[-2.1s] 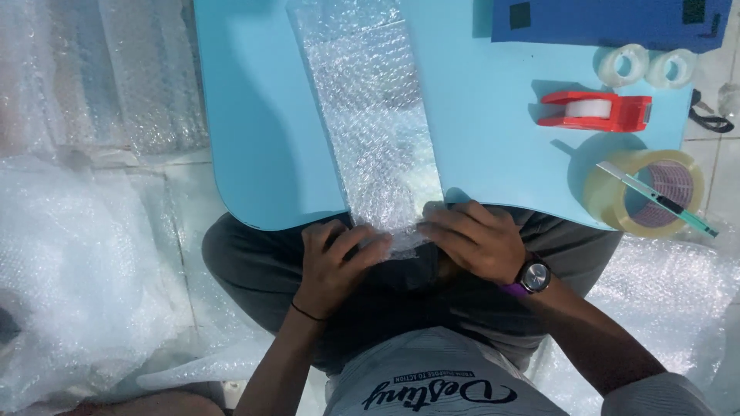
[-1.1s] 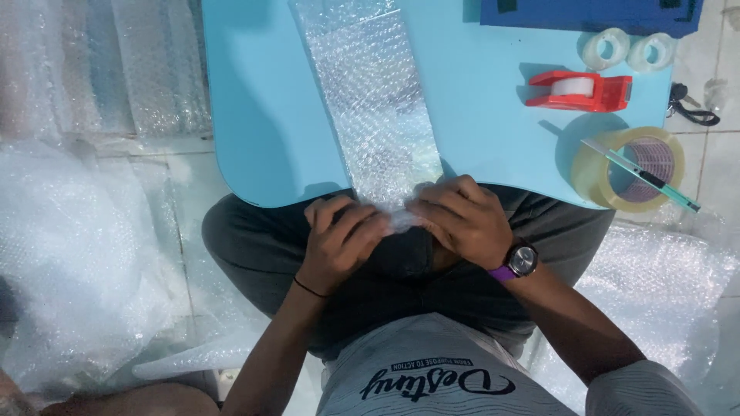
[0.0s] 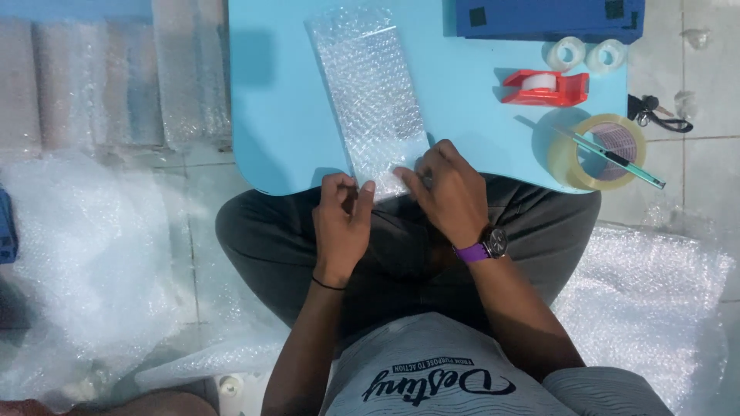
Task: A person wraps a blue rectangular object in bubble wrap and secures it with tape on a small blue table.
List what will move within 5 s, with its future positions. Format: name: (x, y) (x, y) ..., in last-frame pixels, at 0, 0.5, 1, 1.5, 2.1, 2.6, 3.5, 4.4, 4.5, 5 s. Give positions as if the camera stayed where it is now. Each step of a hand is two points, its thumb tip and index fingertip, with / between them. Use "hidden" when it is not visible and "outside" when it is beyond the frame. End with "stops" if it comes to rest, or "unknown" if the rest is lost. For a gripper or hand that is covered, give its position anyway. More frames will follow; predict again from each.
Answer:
bubble-wrapped rectangular package: (370, 102) (388, 111) (389, 113) (389, 107) (374, 114) stops
red tape dispenser: (546, 87) (546, 87) (546, 87) (546, 87) (546, 87) (546, 119) (537, 110) (534, 111) (534, 110) (539, 94)
strip of clear tape: hidden hidden hidden hidden hidden hidden (570, 109) (580, 109) (604, 114) (529, 193)
left hand: (368, 180)/(357, 184) (382, 181)/(358, 171) (384, 187)/(368, 179) (371, 183)/(377, 180) (472, 277)/(462, 249) (536, 135)/(565, 84) (523, 130)/(566, 92) (523, 126)/(568, 89) (521, 129)/(568, 81) (525, 188)/(530, 182)
right hand: (400, 170)/(420, 178) (423, 191)/(431, 171) (416, 204)/(424, 178) (445, 183)/(440, 172) (600, 159)/(591, 139) (572, 101)/(564, 105) (588, 107)/(591, 111) (596, 106)/(597, 105) (609, 111)/(601, 114) (536, 199)/(531, 199)

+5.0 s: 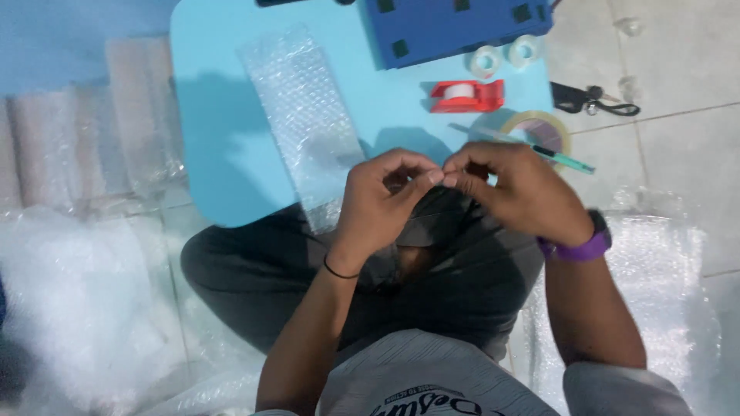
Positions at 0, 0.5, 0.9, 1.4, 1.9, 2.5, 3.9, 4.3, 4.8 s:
bubble-wrapped rectangular package: (310, 127) (310, 127) (310, 127) (303, 123) (297, 119) (284, 117) stops
strip of clear tape: (444, 178) (385, 257) (368, 269) hidden hidden hidden hidden hidden hidden
left hand: (436, 174)/(440, 167) (361, 258)/(368, 250) (359, 266)/(359, 264) (318, 219)/(324, 199) (322, 210)/(325, 202) (313, 200)/(306, 185) (307, 179)/(304, 169) (267, 174)/(265, 163) (310, 200)/(307, 187)
right hand: (453, 183)/(450, 184) (382, 260)/(382, 219) (370, 265)/(374, 261) (391, 217)/(390, 183) (349, 204)/(337, 196) (338, 195)/(347, 156) (325, 193)/(310, 173) (324, 190)/(328, 163) (329, 184)/(340, 162)

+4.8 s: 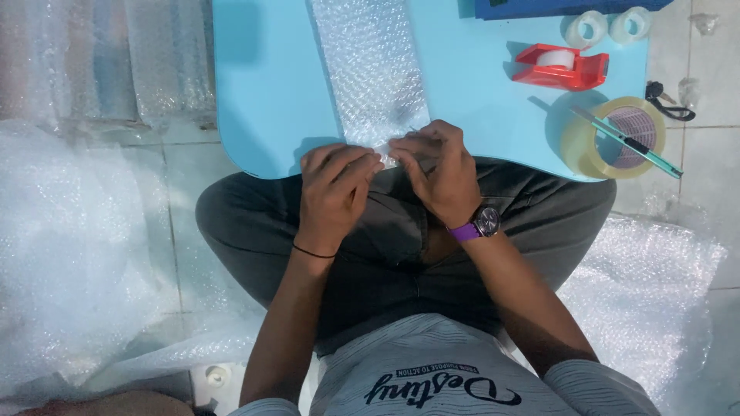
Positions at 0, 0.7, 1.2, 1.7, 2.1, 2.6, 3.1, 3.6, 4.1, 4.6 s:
bubble-wrapped rectangular package: (370, 65) (366, 63) (368, 62) (368, 63) (369, 66) (368, 70) (380, 107) (399, 123) (347, 105) (396, 129)
strip of clear tape: hidden (413, 130) (391, 136) (391, 132) hidden hidden hidden hidden hidden hidden
left hand: (379, 165)/(383, 152) (385, 148)/(384, 142) (382, 147)/(381, 144) (381, 147)/(381, 143) (386, 143)/(381, 140) (380, 147)/(379, 141) (330, 185)/(324, 156) (331, 125)/(350, 123) (300, 133)/(286, 140) (289, 134)/(298, 109)
right hand: (399, 151)/(422, 129) (414, 139)/(416, 135) (400, 146)/(400, 137) (400, 143)/(396, 124) (394, 147)/(390, 127) (380, 169)/(383, 123) (405, 184)/(394, 156) (478, 161)/(443, 155) (500, 142)/(502, 101) (485, 143)/(511, 99)

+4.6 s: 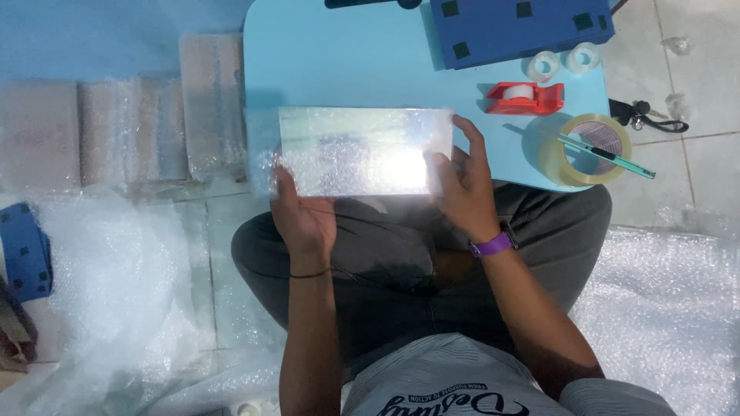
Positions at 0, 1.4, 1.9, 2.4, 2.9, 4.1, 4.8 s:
bubble-wrapped rectangular package: (363, 151) (399, 282) (397, 292) (385, 221) (343, 129) (377, 122) (370, 118)
left hand: (275, 166)/(284, 146) (362, 237)/(378, 232) (366, 240)/(378, 237) (322, 202)/(324, 185) (309, 175)/(292, 161) (373, 197)/(377, 192) (381, 196)/(387, 192)
right hand: (440, 154)/(457, 115) (431, 218)/(410, 215) (420, 238)/(415, 209) (462, 202)/(463, 180) (405, 147)/(424, 112) (407, 196)/(395, 191) (404, 194)/(399, 189)

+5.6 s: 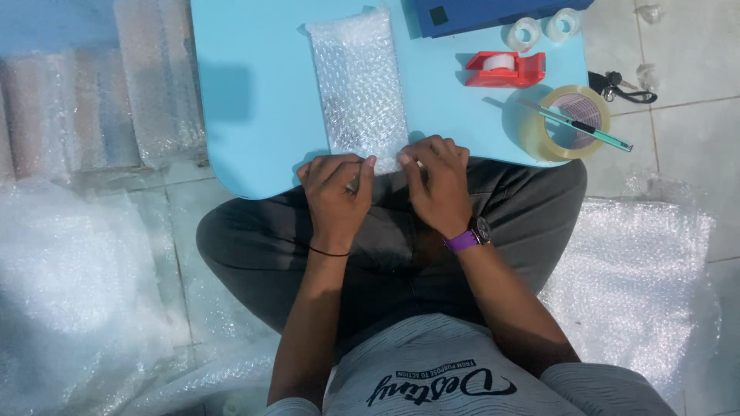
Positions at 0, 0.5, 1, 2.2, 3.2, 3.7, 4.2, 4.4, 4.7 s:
bubble-wrapped rectangular package: (360, 92) (359, 95) (354, 100) (351, 111) stops
red tape dispenser: (505, 69) (505, 69) (505, 69) (522, 94) (521, 96) (519, 96) (510, 103) (504, 113) (510, 82)
strip of clear tape: hidden hidden hidden hidden (534, 93) (541, 93) (562, 92) (575, 92) (537, 149)
left hand: (374, 156)/(366, 172) (364, 151)/(359, 142) (416, 196)/(412, 148) (508, 109)/(520, 70) (502, 109)/(529, 82) (501, 108)/(528, 84) (497, 119)/(518, 94) (496, 130)/(516, 74) (534, 149)/(542, 112)
right hand: (403, 153)/(396, 155) (405, 153)/(406, 145) (423, 150)/(419, 147) (539, 81)/(544, 81) (545, 95)/(555, 89) (552, 95)/(557, 90) (570, 92)/(579, 86) (579, 97)/(586, 92) (550, 151)/(555, 146)

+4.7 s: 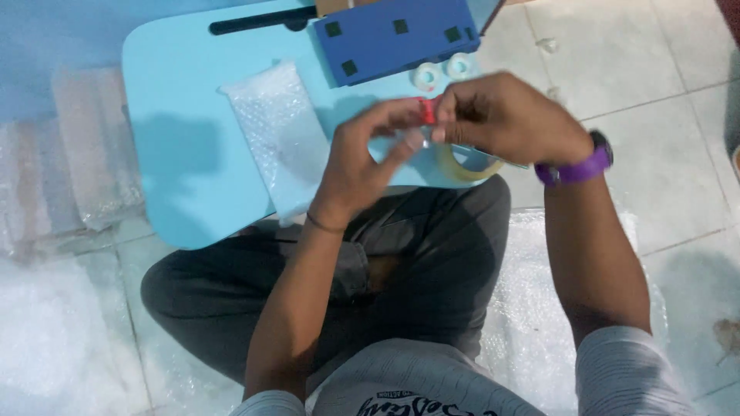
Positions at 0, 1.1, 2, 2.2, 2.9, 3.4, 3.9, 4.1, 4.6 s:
bubble-wrapped rectangular package: (281, 139) (281, 139) (278, 126) (277, 122) (271, 128) (274, 124) (285, 129) stops
strip of clear tape: (428, 138) (356, 237) hidden hidden (317, 132) (316, 123) hidden hidden hidden
left hand: (416, 135)/(418, 105) (340, 254)/(330, 237) (306, 200)/(309, 192) (303, 197)/(303, 187) (303, 189)/(291, 180) (312, 192)/(281, 168) (320, 209)/(320, 199) stops
right hand: (438, 137)/(441, 132) (364, 230)/(367, 228) (337, 194)/(327, 160) (336, 189)/(330, 159) (323, 177)/(327, 124) (317, 168)/(321, 121) (345, 211)/(344, 170) (347, 207)/(341, 183) (345, 194)/(345, 168)

